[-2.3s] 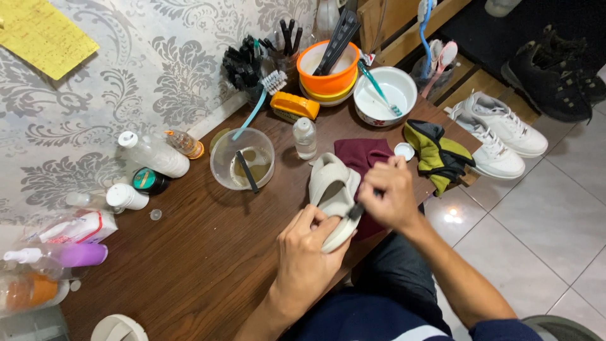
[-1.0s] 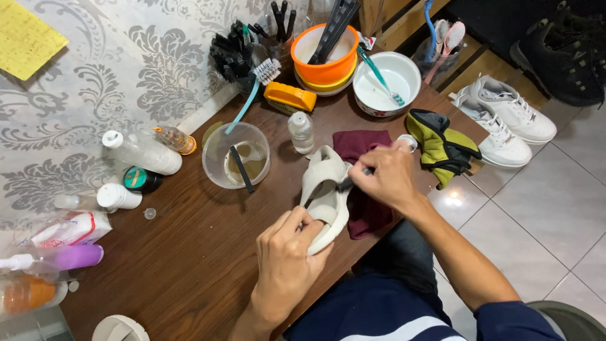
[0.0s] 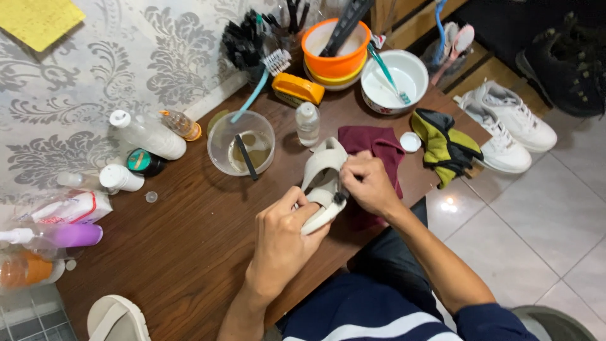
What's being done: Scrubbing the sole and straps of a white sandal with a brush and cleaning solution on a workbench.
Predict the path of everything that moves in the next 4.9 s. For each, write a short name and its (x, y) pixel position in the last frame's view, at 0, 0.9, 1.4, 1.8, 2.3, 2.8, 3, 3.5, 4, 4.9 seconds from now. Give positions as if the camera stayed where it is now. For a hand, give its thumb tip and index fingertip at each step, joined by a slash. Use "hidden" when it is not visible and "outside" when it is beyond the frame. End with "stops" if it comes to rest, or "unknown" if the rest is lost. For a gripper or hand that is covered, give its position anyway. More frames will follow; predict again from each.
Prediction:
white strappy sandal: (324, 185) (318, 181) (313, 180) (315, 182) (312, 180) (313, 178) (311, 179) (314, 184) (312, 193) (308, 219)
small black scrubbing brush: (345, 192) (341, 173) (343, 167) (350, 153) (343, 166) (340, 164) (342, 161) (341, 170) (371, 128) (342, 195)
maroon cloth: (373, 161) (373, 161) (373, 161) (373, 161) (373, 161) (373, 161) (373, 161) (373, 161) (373, 161) (318, 184)
left hand: (328, 214)/(318, 217) (321, 210)/(308, 206) (316, 208)/(296, 212) (316, 206)/(299, 208) (314, 208)/(295, 206) (312, 205)/(296, 212) (311, 210)/(295, 205) (314, 217)/(296, 216) (304, 228)/(289, 235) (313, 238)/(302, 242)
right hand: (343, 171)/(347, 192) (348, 156)/(347, 171) (348, 148)/(355, 165) (360, 132)/(364, 150) (351, 149)/(350, 164) (344, 149)/(348, 160) (353, 145)/(347, 160) (344, 155)/(348, 170) (377, 124)/(386, 146) (340, 179)/(328, 161)

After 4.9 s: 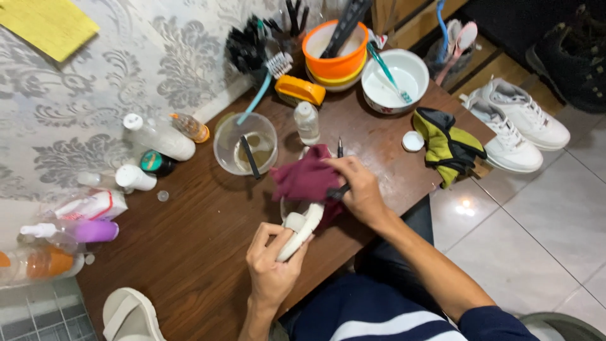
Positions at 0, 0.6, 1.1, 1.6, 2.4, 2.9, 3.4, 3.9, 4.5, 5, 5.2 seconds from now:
white strappy sandal: (303, 216) (296, 206) (299, 200) (297, 205) (308, 204) (297, 212) (298, 193) stops
small black scrubbing brush: (339, 192) (358, 196) (332, 203) (336, 176) (354, 151) (326, 176) (335, 163) (339, 187) (336, 173) (338, 174) (333, 188)
maroon cloth: (308, 180) (321, 170) (340, 160) (335, 194) (342, 190) stops
left hand: (309, 234)/(297, 238) (303, 234)/(292, 231) (309, 236)/(295, 233) (303, 243)/(292, 245) (305, 247)/(297, 248) (291, 266)/(259, 274) (311, 215)/(289, 174) (321, 219)/(303, 208) (316, 214)/(303, 210) (317, 214)/(305, 213) (317, 217)/(305, 216)
right hand: (338, 177)/(324, 160) (345, 177)/(342, 164) (331, 205)/(321, 182) (331, 180)/(335, 169) (358, 164)/(357, 159) (331, 188)/(318, 170) (351, 170)/(339, 162) (335, 171)/(349, 182) (341, 157)/(348, 165) (343, 156)/(351, 162) (329, 174)/(337, 180)

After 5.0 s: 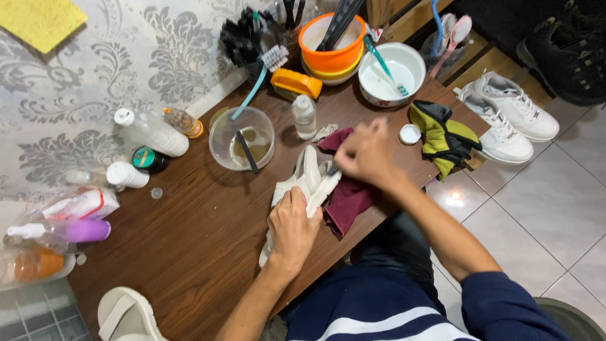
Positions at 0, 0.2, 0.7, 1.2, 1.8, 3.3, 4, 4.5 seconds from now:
white strappy sandal: (301, 189) (299, 190) (301, 189) (300, 189) (296, 187) (319, 189) (321, 177) (322, 176)
small black scrubbing brush: (337, 168) (332, 182) (337, 187) (338, 180) (350, 179) (367, 169) (361, 190) (357, 196)
maroon cloth: (346, 189) (346, 189) (346, 189) (346, 189) (346, 186) (353, 157) stops
left hand: (317, 208)/(304, 207) (317, 212)/(305, 210) (316, 211)/(304, 208) (316, 208)/(302, 205) (317, 206)/(313, 170) (346, 201)/(337, 182) (351, 189)/(345, 180) (352, 191)/(346, 179)
right hand: (342, 150)/(349, 156) (328, 168)/(336, 174) (331, 176)/(342, 184) (337, 165)/(345, 174) (336, 182)/(333, 161) (376, 163)/(375, 169) (360, 165)/(378, 177) (353, 170)/(370, 180)

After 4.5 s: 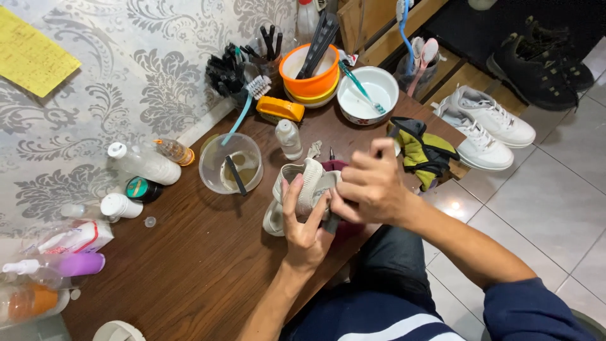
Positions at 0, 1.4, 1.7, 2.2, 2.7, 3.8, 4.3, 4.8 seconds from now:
white strappy sandal: (305, 194) (310, 193) (310, 198) (312, 201) (282, 188) (299, 179) stops
small black scrubbing brush: (339, 211) (334, 210) (338, 196) (339, 181) (343, 170) (339, 206) (339, 202) (340, 181)
maroon cloth: (339, 175) (339, 175) (339, 175) (339, 175) (339, 175) (337, 157) (330, 176) (333, 193)
left hand: (333, 207)/(327, 196) (333, 212)/(323, 210) (326, 215)/(316, 216) (323, 222)/(314, 220) (312, 207)/(289, 203) (310, 208)/(297, 210) (309, 206)/(293, 198) (310, 204)/(299, 197)
right hand: (332, 187)/(351, 196) (326, 185)/(351, 192) (335, 166)/(354, 178) (335, 163)/(351, 176) (334, 176)/(343, 161) (316, 193)/(310, 182) (326, 191)/(319, 180) (346, 182)/(344, 185)

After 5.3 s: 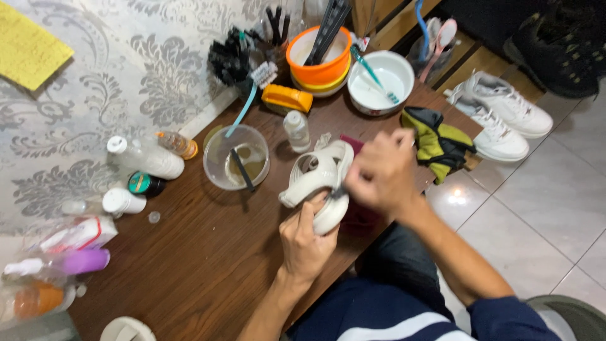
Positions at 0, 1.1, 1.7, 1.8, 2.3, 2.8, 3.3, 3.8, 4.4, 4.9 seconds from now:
white strappy sandal: (319, 182) (311, 184) (319, 186) (318, 185) (315, 184) (303, 182) (302, 182) (305, 185) (296, 217) (297, 211)
small black scrubbing brush: (343, 189) (342, 185) (347, 168) (353, 152) (350, 146) (341, 147) (337, 162) (365, 169) (338, 210) (354, 150)
maroon cloth: (358, 204) (358, 204) (358, 204) (358, 204) (358, 204) (358, 204) (358, 204) (358, 204) (348, 171) (345, 177)
left hand: (337, 210)/(325, 207) (326, 211)/(314, 205) (334, 217)/(322, 216) (336, 217)/(323, 216) (330, 214)/(317, 212) (323, 205)/(305, 212) (318, 205)/(302, 213) (319, 212)/(303, 220) (314, 243)/(299, 247) (301, 247)/(286, 252)
right hand: (353, 164)/(364, 177) (350, 162)/(358, 180) (358, 152)/(361, 171) (366, 134)/(373, 151) (363, 130)/(364, 148) (354, 135)/(348, 150) (348, 148)/(355, 165) (361, 186)/(370, 165) (338, 209)/(322, 189) (363, 157)/(358, 140)

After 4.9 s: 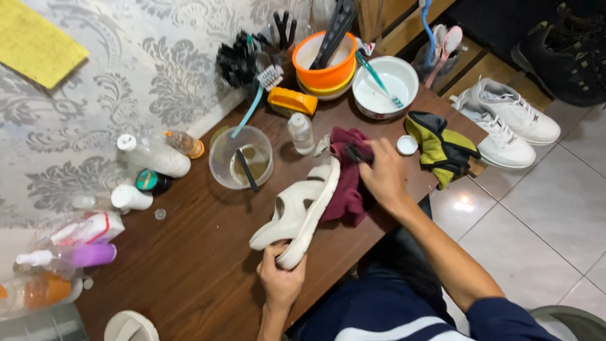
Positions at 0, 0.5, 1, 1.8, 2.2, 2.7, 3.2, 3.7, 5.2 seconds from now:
small black scrubbing brush: (358, 153) (336, 191) (345, 173) (349, 170) (341, 200) (333, 206) (343, 184) (348, 171) (360, 149)
left hand: (303, 248)/(288, 252) (293, 247)/(265, 260) (318, 222)/(309, 186) (320, 225)/(310, 194) (322, 227)/(309, 195) (321, 229)/(308, 196) (322, 229)/(309, 197) (319, 226)/(306, 195) (316, 228)/(305, 174)
right hand: (367, 161)/(362, 144) (341, 192)/(327, 167) (346, 166)/(360, 174) (345, 154)/(358, 164) (328, 189)/(340, 196) (334, 183)/(343, 194) (354, 164)/(360, 176) (358, 156)/(363, 168) (351, 159)/(371, 139)

